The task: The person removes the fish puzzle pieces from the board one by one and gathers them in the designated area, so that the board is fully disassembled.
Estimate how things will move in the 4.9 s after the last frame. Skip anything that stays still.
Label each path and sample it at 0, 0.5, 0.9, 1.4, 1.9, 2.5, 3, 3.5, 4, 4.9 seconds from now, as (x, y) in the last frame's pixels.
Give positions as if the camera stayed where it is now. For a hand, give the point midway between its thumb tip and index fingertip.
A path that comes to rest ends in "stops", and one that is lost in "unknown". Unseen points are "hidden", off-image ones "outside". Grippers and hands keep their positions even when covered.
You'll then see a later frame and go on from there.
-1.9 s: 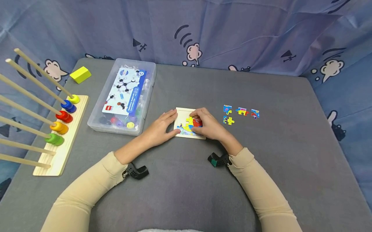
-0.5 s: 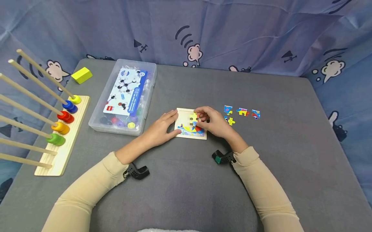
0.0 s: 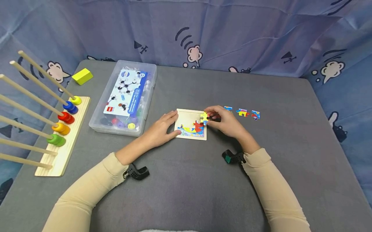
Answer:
yellow fish-body puzzle piece: (204, 118) (227, 119) (240, 121) (242, 124) stops
right hand: (212, 117) (234, 117) (247, 119) (249, 122) (249, 123) (250, 123) (250, 121) (225, 122) (205, 125) (204, 127)

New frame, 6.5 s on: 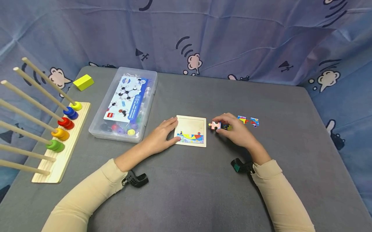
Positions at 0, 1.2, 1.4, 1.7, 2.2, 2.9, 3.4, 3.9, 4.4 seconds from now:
red fish-head puzzle piece: (216, 126) (254, 134) stops
right hand: (220, 125) (259, 134) (259, 134) (259, 134) (252, 130) (202, 129) (188, 136) stops

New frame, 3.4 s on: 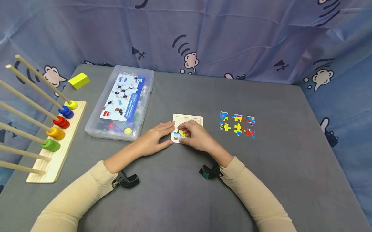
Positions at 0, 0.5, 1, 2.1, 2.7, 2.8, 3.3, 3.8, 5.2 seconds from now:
light blue and yellow corner puzzle piece: (177, 136) (178, 135) (178, 135) (179, 137) (182, 135) (185, 134) (213, 134) (223, 141) hidden
right hand: (185, 135) (185, 135) (186, 135) (186, 137) (189, 135) (192, 135) (218, 134) (229, 142) (201, 138)

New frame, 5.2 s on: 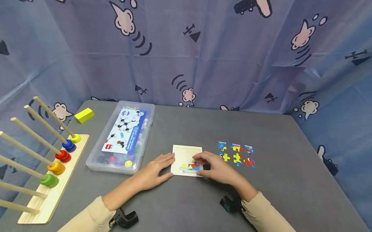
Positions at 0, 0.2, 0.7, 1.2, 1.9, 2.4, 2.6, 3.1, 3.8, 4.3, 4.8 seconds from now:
yellow and blue edge puzzle piece: (187, 168) (187, 168) (187, 168) (187, 167) (187, 168) (187, 169) (188, 170) (189, 169) (189, 166) (191, 164) (206, 162)
right hand: (201, 166) (193, 166) (192, 170) (191, 170) (192, 168) (192, 170) (192, 171) (193, 170) (193, 168) (195, 165) (209, 162)

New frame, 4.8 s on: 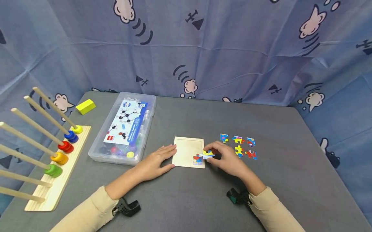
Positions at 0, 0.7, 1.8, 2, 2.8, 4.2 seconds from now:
yellow and blue edge puzzle piece: (208, 155) (237, 157) (240, 163) stops
right hand: (211, 155) (239, 158) (243, 164) (243, 163) (236, 157) (203, 159)

